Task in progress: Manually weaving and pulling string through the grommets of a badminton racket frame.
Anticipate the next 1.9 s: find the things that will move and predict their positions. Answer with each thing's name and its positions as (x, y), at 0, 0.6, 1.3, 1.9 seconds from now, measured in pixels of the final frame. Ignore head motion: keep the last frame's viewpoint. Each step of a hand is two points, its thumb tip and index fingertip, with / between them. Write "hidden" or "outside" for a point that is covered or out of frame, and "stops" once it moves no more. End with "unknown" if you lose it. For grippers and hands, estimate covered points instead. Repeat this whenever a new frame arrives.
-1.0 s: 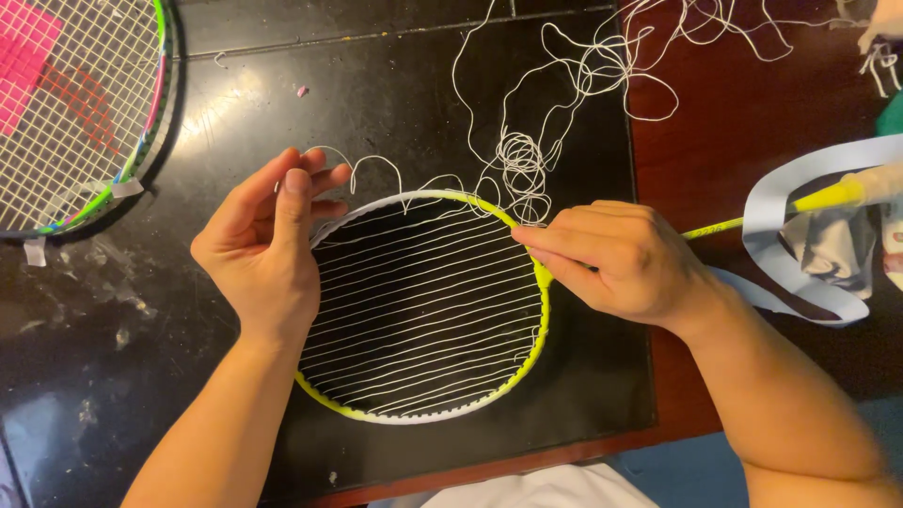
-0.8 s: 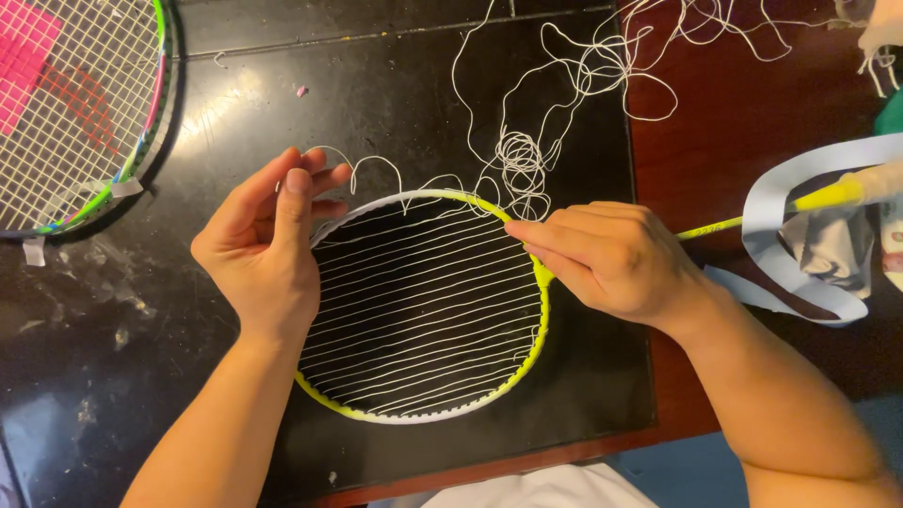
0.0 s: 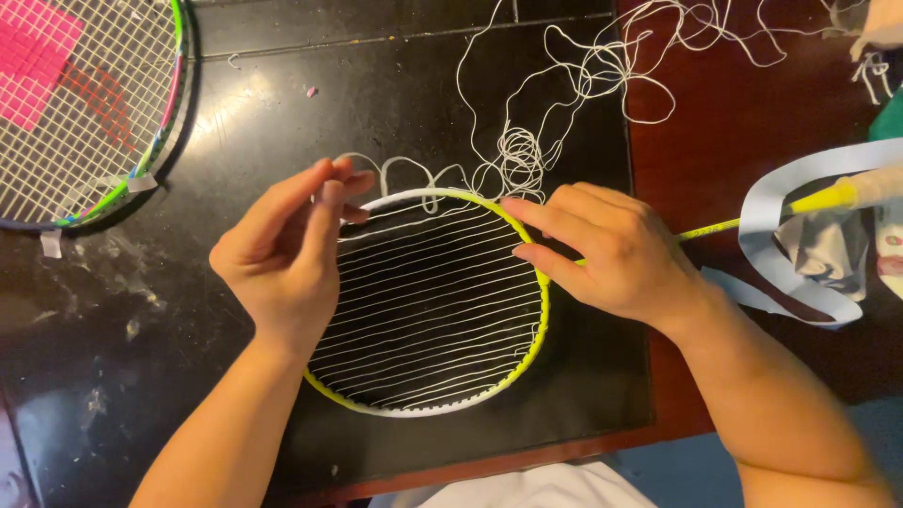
white racket string: (519, 155) (542, 149) (555, 101) (557, 118)
left hand: (330, 194)/(329, 163) (512, 247)/(515, 223) (496, 204)/(497, 187) (491, 201)/(491, 177)
right hand: (521, 256)/(506, 205) (531, 218)/(507, 213) (529, 202)/(531, 195) (530, 199)/(532, 196)

